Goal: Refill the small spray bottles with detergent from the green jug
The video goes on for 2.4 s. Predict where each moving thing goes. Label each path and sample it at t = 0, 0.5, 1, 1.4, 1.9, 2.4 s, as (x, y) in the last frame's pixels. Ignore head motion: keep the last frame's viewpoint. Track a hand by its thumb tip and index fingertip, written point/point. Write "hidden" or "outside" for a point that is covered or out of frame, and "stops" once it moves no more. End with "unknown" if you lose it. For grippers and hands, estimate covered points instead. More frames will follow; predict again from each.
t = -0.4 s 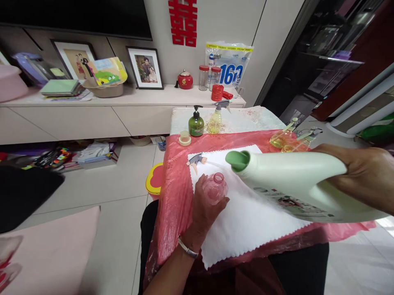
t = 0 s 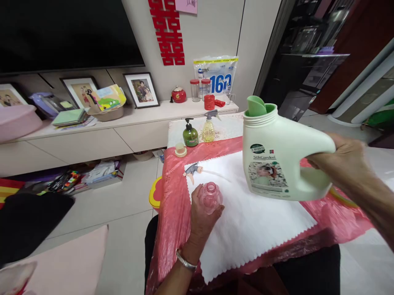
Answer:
pale green detergent jug: (282, 157) (260, 153) (270, 149) stops
grey and peach trigger spray head: (193, 170) (193, 170) (193, 170) (192, 169) (195, 153) (257, 132)
right hand: (308, 152)/(304, 148) (273, 157)/(272, 155) (267, 181)/(266, 171) (197, 171)/(200, 168) (197, 153)/(202, 156) (249, 139)/(246, 134)

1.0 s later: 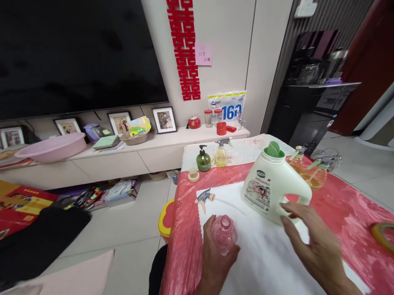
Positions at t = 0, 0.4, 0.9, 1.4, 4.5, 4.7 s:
grey and peach trigger spray head: (204, 197) (205, 196) (209, 181) (269, 169) (222, 212) (223, 212)
left hand: (230, 248)/(213, 219) (230, 242)/(212, 218) (231, 237)/(212, 216) (235, 245)/(215, 218) unknown
right hand: (288, 220)/(285, 208) (210, 199)/(213, 195) (211, 181)/(216, 184) (262, 176)/(259, 169) (222, 231)/(216, 215) (227, 227)/(215, 212)

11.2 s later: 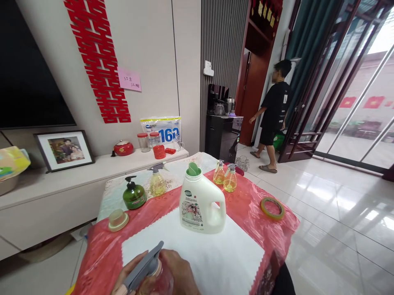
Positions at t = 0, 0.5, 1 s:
small pink clear bottle: (160, 281) (156, 266) (166, 268)
grey and peach trigger spray head: (145, 267) (149, 257) (170, 231)
right hand: (132, 294)/(149, 268) (134, 282)/(149, 258) outside/(159, 246)

